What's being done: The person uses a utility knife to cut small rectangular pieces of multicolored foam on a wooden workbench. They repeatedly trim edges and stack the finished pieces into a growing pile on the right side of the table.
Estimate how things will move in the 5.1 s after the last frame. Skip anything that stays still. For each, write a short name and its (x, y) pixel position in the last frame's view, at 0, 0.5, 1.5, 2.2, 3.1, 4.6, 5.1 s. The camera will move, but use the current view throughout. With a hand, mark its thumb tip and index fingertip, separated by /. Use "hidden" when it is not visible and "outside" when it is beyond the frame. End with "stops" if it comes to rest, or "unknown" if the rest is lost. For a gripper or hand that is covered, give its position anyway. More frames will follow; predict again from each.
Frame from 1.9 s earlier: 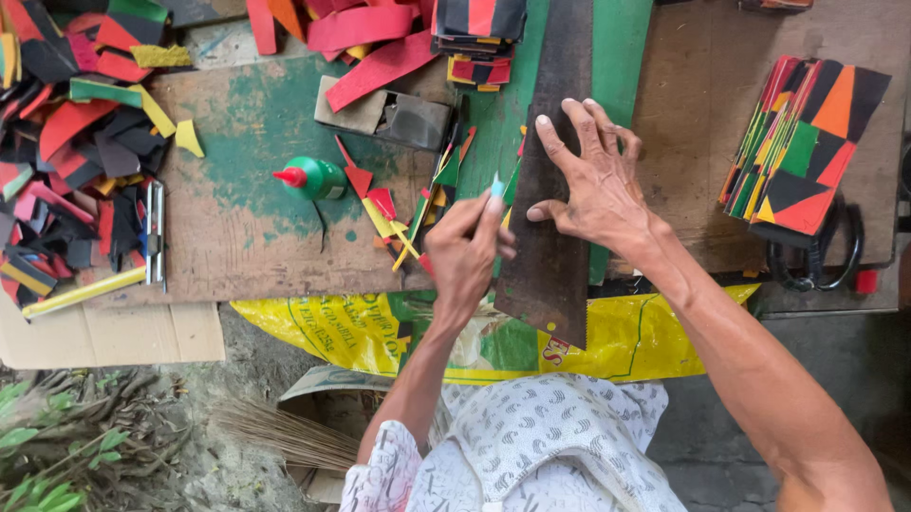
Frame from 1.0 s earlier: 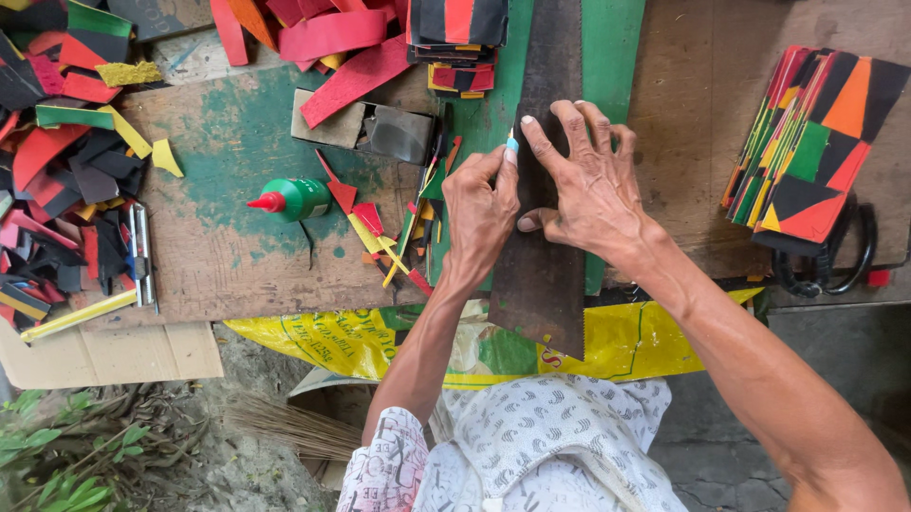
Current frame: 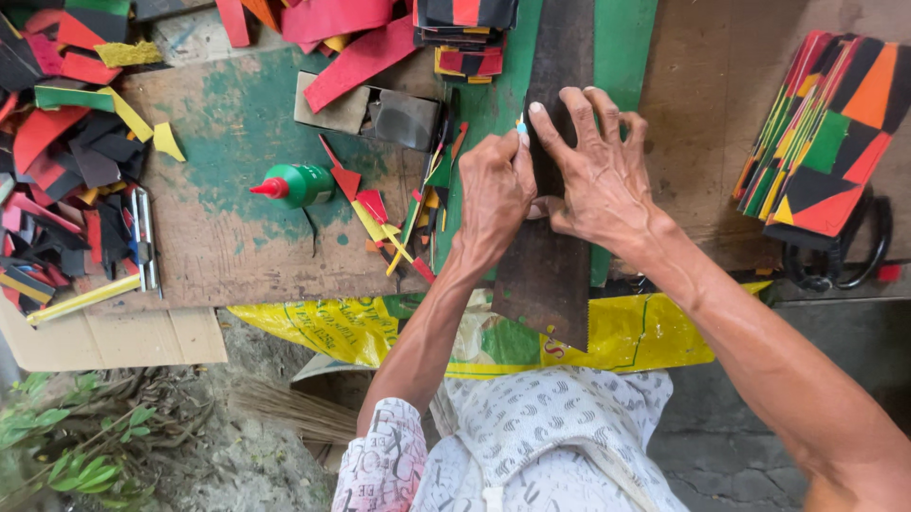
light blue utility knife: (522, 138) (521, 150) (507, 275) (508, 177) (519, 136) (513, 214) (498, 289)
left hand: (524, 146)/(522, 153) (525, 154)/(520, 165) (509, 281)/(507, 266) (509, 178)/(509, 166) (522, 137)/(522, 129) (515, 223)/(516, 223) (503, 293)/(501, 280)
right hand: (551, 213)/(537, 116) (547, 213)/(539, 115) (528, 228)/(544, 106) (533, 223)/(537, 113) (535, 218)/(537, 111) (530, 225)/(541, 108) (527, 232)/(540, 113)

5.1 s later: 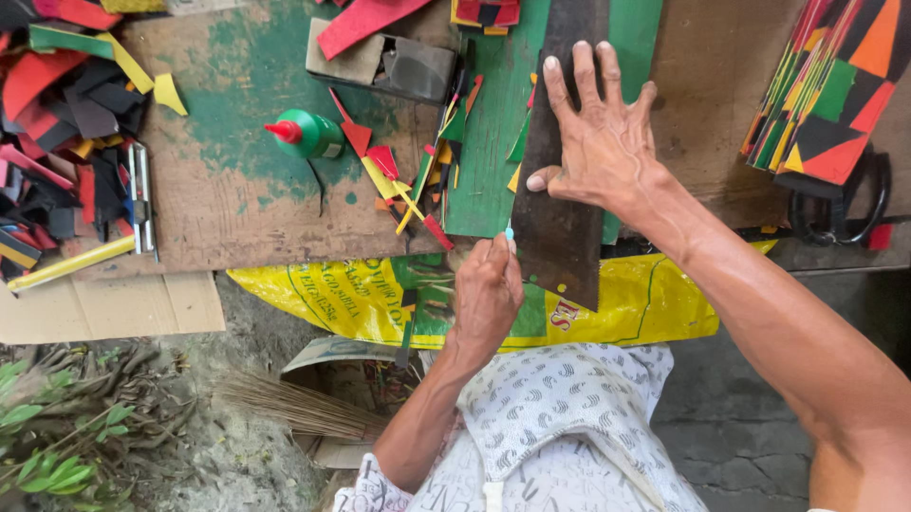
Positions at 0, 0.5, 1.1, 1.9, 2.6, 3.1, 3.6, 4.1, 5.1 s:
light blue utility knife: (508, 240) (520, 103) (531, 81) (525, 128) (516, 188) (499, 231) (525, 84) (527, 83) (519, 144)
left hand: (513, 244)/(512, 230) (521, 100)/(523, 100) (533, 80)/(531, 77) (529, 136)/(526, 142) (518, 194)/(514, 199) (501, 236)/(501, 232) (528, 85)/(529, 75) (530, 85)/(529, 78) (523, 143)/(518, 154)
right hand: (536, 187)/(554, 60) (540, 172)/(548, 55) (538, 172)/(549, 55) (548, 172)/(550, 56) (535, 180)/(551, 55) (528, 180)/(547, 53) (540, 170)/(547, 51) stops

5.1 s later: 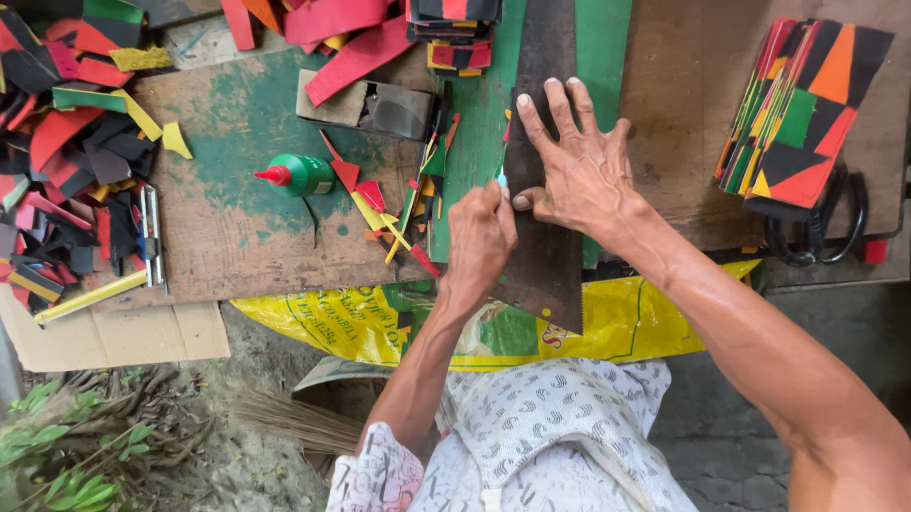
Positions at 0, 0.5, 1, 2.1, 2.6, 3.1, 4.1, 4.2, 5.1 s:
light blue utility knife: (503, 186) (495, 244) (452, 254) (470, 304) (379, 287) (415, 287) (350, 257) (378, 206) (392, 166)
rusty handsaw blade: (544, 148) (544, 148) (544, 148) (537, 146) (466, 155) (510, 127) (506, 148) stops
patchwork foam rectangle with yellow and crimson stripes: hidden hidden hidden hidden (523, 170) outside (820, 144) stops
left hand: (506, 186)/(502, 196) (497, 254)/(498, 245) (467, 259)/(459, 241) (490, 284)/(494, 287) (392, 270)/(402, 265) (437, 271)/(440, 264) (359, 261)/(353, 222) (383, 200)/(392, 191) (398, 147)/(417, 175)
right hand: (523, 206)/(525, 101) (523, 208)/(509, 114) (514, 210)/(524, 98) (518, 192)/(542, 91) (541, 155)/(557, 77) outside outside outside outside

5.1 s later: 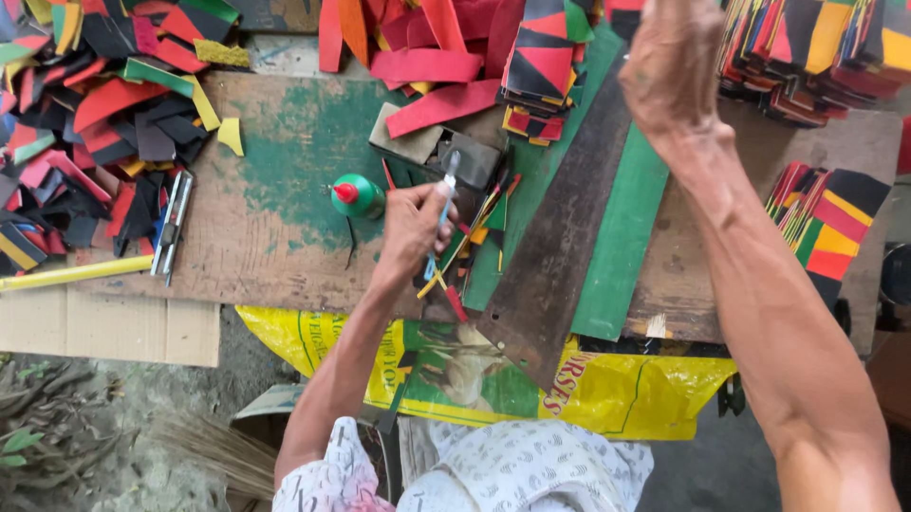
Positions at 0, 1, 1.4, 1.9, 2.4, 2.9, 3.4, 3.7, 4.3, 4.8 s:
light blue utility knife: (443, 213) (421, 184) (431, 249) (421, 328) (393, 310) (392, 298) (393, 295) (424, 333) (486, 358) (487, 342)
rusty handsaw blade: (576, 206) (576, 206) (576, 206) (539, 222) (510, 215) (502, 202) (502, 204) (531, 232) (568, 237) (573, 236)
red and black checkered foam rectangle with orange corner: hidden (596, 270) (600, 281) (606, 301) (562, 262) (548, 234) (548, 231) (539, 233) stops
left hand: (454, 199)/(461, 226) (440, 199)/(433, 206) (430, 240)/(437, 258) (444, 313)/(437, 295) (396, 278)/(398, 284) (395, 266)/(407, 259) (396, 267)/(408, 256) (448, 304)/(443, 310) (510, 347)/(514, 333) (510, 324)/(514, 331)
right hand: outside/(651, 1) (628, 260)/(647, 235) (638, 267)/(664, 235) (645, 273)/(658, 245) (552, 332)/(576, 274) (544, 303)/(564, 243) (545, 302)/(563, 239) (581, 266)/(608, 219) (553, 235)/(570, 192) (553, 232)/(567, 195)

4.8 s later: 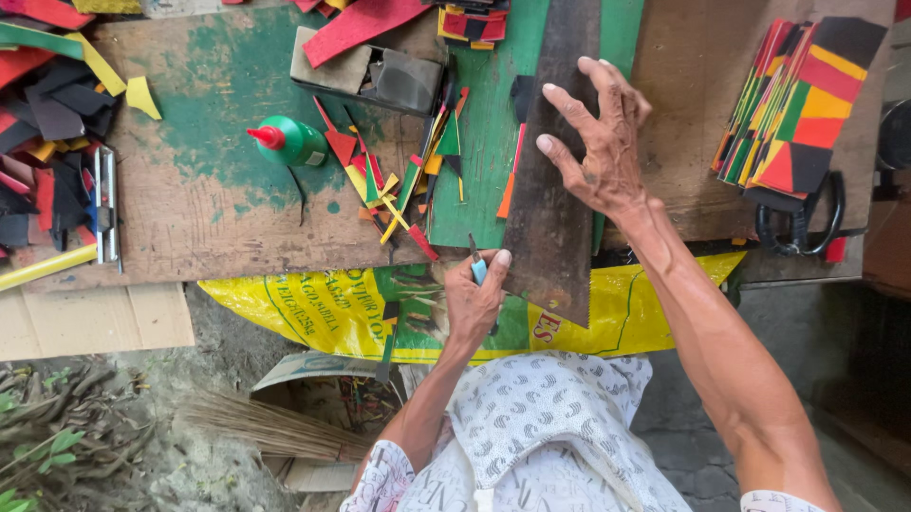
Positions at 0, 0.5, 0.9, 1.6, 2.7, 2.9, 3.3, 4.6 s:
light blue utility knife: (481, 276) (481, 275) (481, 274) (480, 275) (480, 274) (436, 293) (498, 187) (476, 280)
left hand: (503, 254)/(509, 259) (505, 251)/(509, 259) (505, 251)/(510, 260) (505, 251)/(509, 263) (505, 249)/(508, 261) (461, 267)/(456, 251) (506, 184)/(505, 164) (497, 258)/(498, 264)
right hand: (538, 142)/(549, 92) (537, 138)/(548, 87) (538, 139)/(548, 89) (536, 142)/(548, 88) (521, 188)/(546, 86) (522, 185)/(550, 88) (520, 181)/(544, 90) (521, 189)/(539, 94)

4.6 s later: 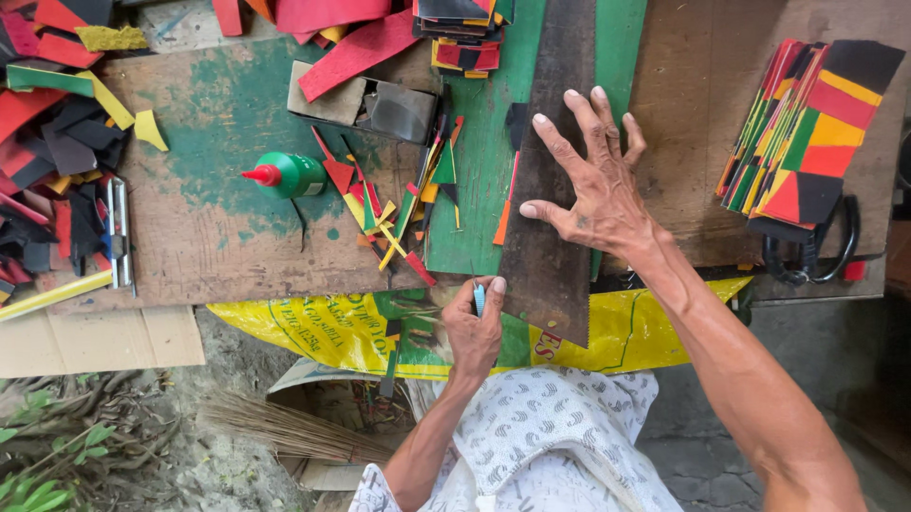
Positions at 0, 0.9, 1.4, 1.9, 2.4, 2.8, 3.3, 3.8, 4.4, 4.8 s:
light blue utility knife: (480, 303) (433, 306) (516, 140) (519, 136) (522, 144) (515, 202) (502, 288) (392, 204) (391, 163) (384, 162)
left hand: (500, 282)/(502, 286) (438, 290)/(425, 254) (523, 139)/(527, 127) (525, 134)/(529, 136) (527, 142)/(523, 148) (516, 206)/(513, 214) (505, 286)/(506, 278) (390, 192)/(410, 197) (392, 147)/(410, 172) (382, 138)/(392, 156)
right hand: (522, 216)/(538, 121) (520, 223)/(538, 119) (539, 218)/(535, 120) (526, 218)/(535, 117) (539, 218)/(537, 116) (534, 218)/(538, 115) (525, 229)/(541, 110) stops

